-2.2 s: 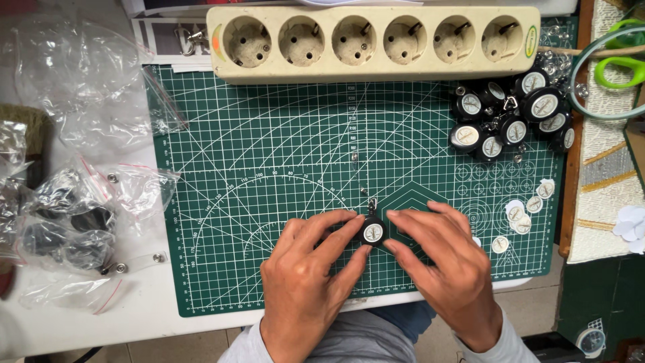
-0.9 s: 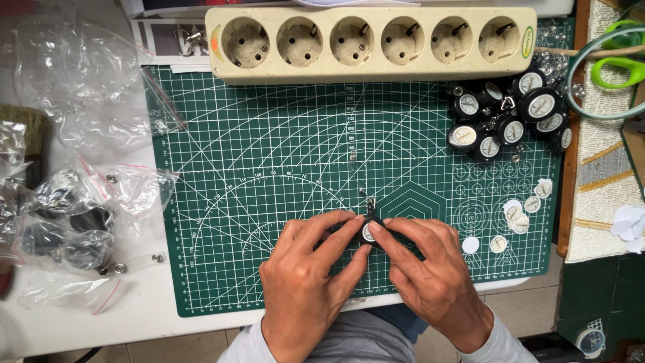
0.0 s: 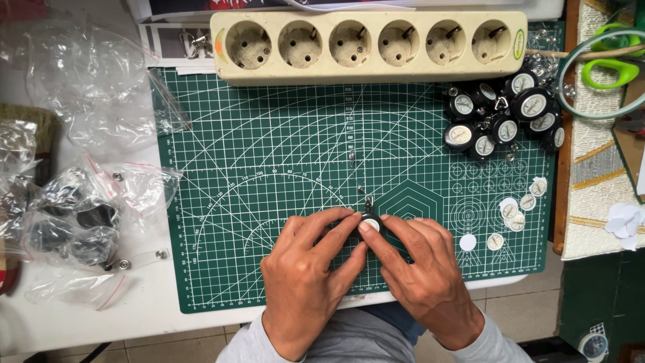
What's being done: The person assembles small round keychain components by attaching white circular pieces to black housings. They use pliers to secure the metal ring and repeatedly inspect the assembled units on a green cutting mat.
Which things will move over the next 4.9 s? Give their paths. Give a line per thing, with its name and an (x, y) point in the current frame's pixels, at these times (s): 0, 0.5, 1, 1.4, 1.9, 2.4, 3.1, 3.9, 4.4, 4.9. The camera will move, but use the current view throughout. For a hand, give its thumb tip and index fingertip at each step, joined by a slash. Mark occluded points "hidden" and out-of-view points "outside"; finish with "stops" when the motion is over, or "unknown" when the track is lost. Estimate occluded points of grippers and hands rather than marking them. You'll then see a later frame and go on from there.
black round badge reel with white label: (370, 225) (369, 226) (372, 234) (373, 237) (383, 235) (392, 240) outside outside outside (378, 324)
left hand: (362, 243)/(358, 215) (362, 241)/(358, 214) (364, 248)/(360, 224) (368, 259)/(361, 232) (372, 252)/(372, 224) (377, 262)/(381, 226) outside/(390, 312) outside/(392, 360) outside/(382, 336) (365, 336)/(370, 301)
right hand: (378, 254)/(365, 226) (398, 251)/(382, 226) (383, 242)/(387, 216) (387, 243)/(384, 215) (395, 245)/(390, 214) (407, 251)/(402, 216) outside outside outside (520, 349)/(519, 341)

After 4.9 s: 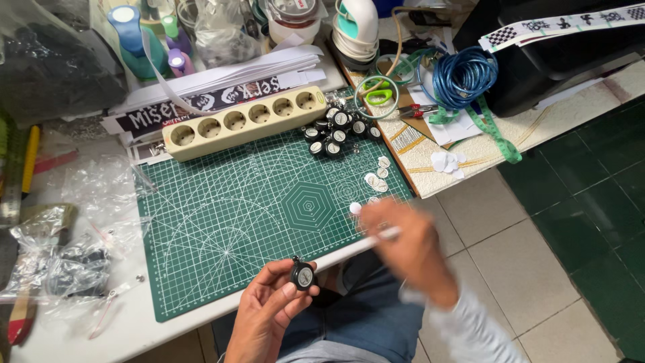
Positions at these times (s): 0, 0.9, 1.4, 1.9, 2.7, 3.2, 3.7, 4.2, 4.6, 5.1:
black round badge reel with white label: (303, 276) (262, 261) (264, 262) (267, 267) (264, 229) (262, 224) (259, 224) (256, 223) stops
metal thread snips with red grips: (419, 111) (435, 105) (448, 100) (341, 241) (322, 205) (316, 209) (318, 213) (307, 219) (305, 224) (306, 226)
left hand: (293, 282)/(295, 264) (240, 265)/(261, 247) (244, 265)/(261, 248) (247, 270)/(263, 251) (247, 233)/(261, 219) (245, 223)/(263, 217) (241, 223)/(261, 218) (237, 220)/(261, 217) (236, 220)/(262, 220) (235, 220)/(262, 222)
right hand: (369, 225)/(366, 221) (430, 104)/(437, 94) (454, 104)/(436, 109) (349, 233)/(328, 223) (323, 197)/(315, 204) (311, 207)/(301, 204) (312, 214)/(302, 208) (304, 221)/(303, 200) (302, 227)/(297, 211) (301, 231)/(295, 216)

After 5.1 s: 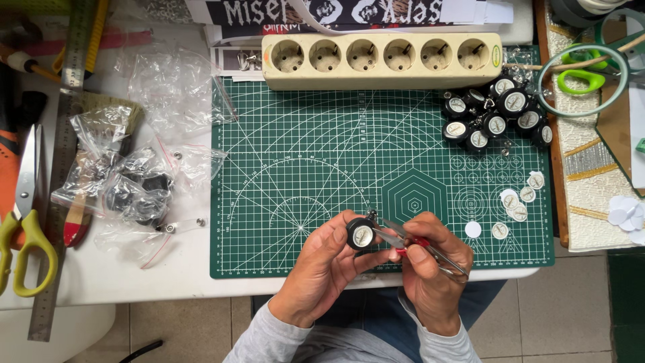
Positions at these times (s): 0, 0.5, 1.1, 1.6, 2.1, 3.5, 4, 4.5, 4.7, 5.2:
metal thread snips with red grips: (421, 248) (420, 250) (417, 251) (417, 250) (419, 251) (430, 220) (424, 225) (424, 227) (424, 228) (436, 241)
left hand: (343, 221)/(369, 225) (339, 220)/(371, 228) (335, 217)/(368, 232) (335, 217)/(365, 234) (333, 215)/(368, 234) (332, 208)/(373, 226) (335, 212)/(370, 232) (334, 212)/(364, 238) (334, 213)/(360, 241) (335, 209)/(376, 215)
right hand: (413, 251)/(410, 227) (411, 251)/(409, 230) (410, 253)/(406, 231) (410, 254)/(406, 232) (413, 251)/(410, 233) (410, 213)/(405, 216) (399, 218)/(393, 218) (397, 221)/(393, 220) (398, 223)/(392, 223) (416, 236)/(413, 233)

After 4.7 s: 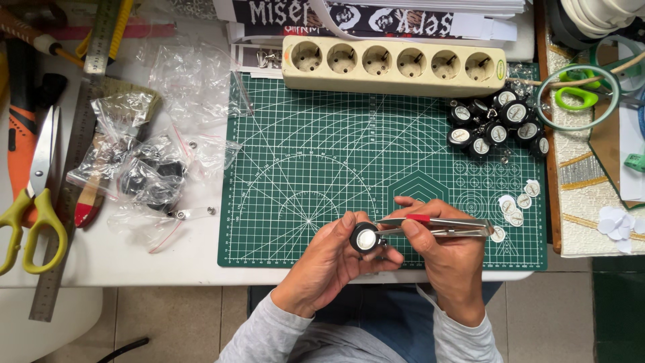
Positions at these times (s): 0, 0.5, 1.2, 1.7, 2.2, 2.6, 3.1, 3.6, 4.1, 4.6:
black round badge reel with white label: (365, 238) (365, 227) (365, 225) (354, 217) (361, 213) (350, 191) (360, 189) (361, 191) stops
metal thread snips with red grips: (431, 225) (442, 238) (429, 251) (431, 253) (431, 219) (410, 193) (397, 214) stops
left hand: (344, 208)/(368, 236) (345, 204)/(384, 212) (347, 209)/(376, 211) (337, 212)/(356, 201) (350, 223)/(351, 198) (347, 200)/(346, 176) (357, 200)/(358, 170) (355, 200)/(359, 175) stops
right hand: (407, 219)/(400, 220) (423, 232)/(419, 230) (409, 253)/(410, 241) (414, 250)/(424, 228) (402, 243)/(440, 188) (406, 206)/(404, 171) (378, 218)/(382, 185) (379, 216)/(379, 189) stops

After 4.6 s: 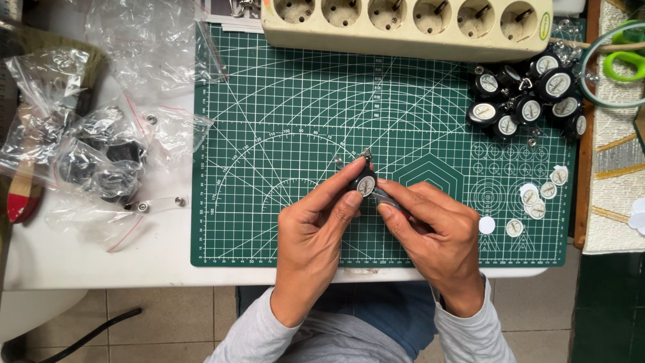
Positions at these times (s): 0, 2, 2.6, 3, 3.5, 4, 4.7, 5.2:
left hand: (360, 196)/(361, 160) (360, 194)/(361, 160) (360, 195)/(361, 161) (360, 196)/(359, 160) (361, 197)/(360, 162) (348, 188)/(350, 156) (346, 185)/(354, 157) (354, 186)/(362, 159)
right hand: (382, 208)/(383, 178) (382, 208)/(382, 179) (384, 208)/(385, 176) (383, 208)/(384, 177) (382, 208)/(385, 176) (381, 208)/(387, 174) (388, 209)/(397, 180) (382, 207)/(392, 172)

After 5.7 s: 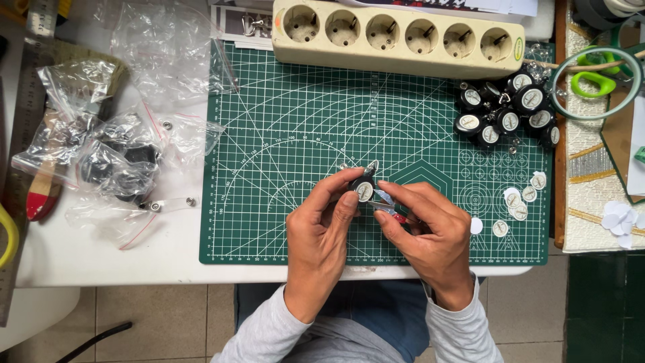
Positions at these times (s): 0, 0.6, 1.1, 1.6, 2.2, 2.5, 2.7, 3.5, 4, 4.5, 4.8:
black round badge reel with white label: (363, 190) (364, 190) (368, 189) (367, 190) (367, 190) (369, 184) (363, 182) (380, 222) (392, 257) (409, 286) (417, 291)
metal thread snips with red grips: (400, 215) (400, 214) (401, 212) (402, 214) (402, 214) (407, 214) (433, 211) outside outside outside outside
left hand: (357, 194)/(361, 170) (358, 193)/(363, 172) (368, 202)/(368, 166) (368, 202)/(369, 169) (369, 202)/(370, 167) (366, 198)/(368, 165) (358, 192)/(359, 161) (383, 241)/(375, 196) (402, 281)/(381, 242) (419, 287)/(394, 292) (412, 283)/(401, 301)
right hand: (378, 213)/(385, 181) (378, 211)/(386, 181) (384, 210)/(388, 180) (382, 211)/(388, 181) (382, 210)/(387, 182) (386, 211)/(391, 181) (398, 205)/(407, 174) (601, 168)/(622, 142) (606, 153)/(640, 146) (438, 330)/(463, 297) (415, 320)/(446, 290)

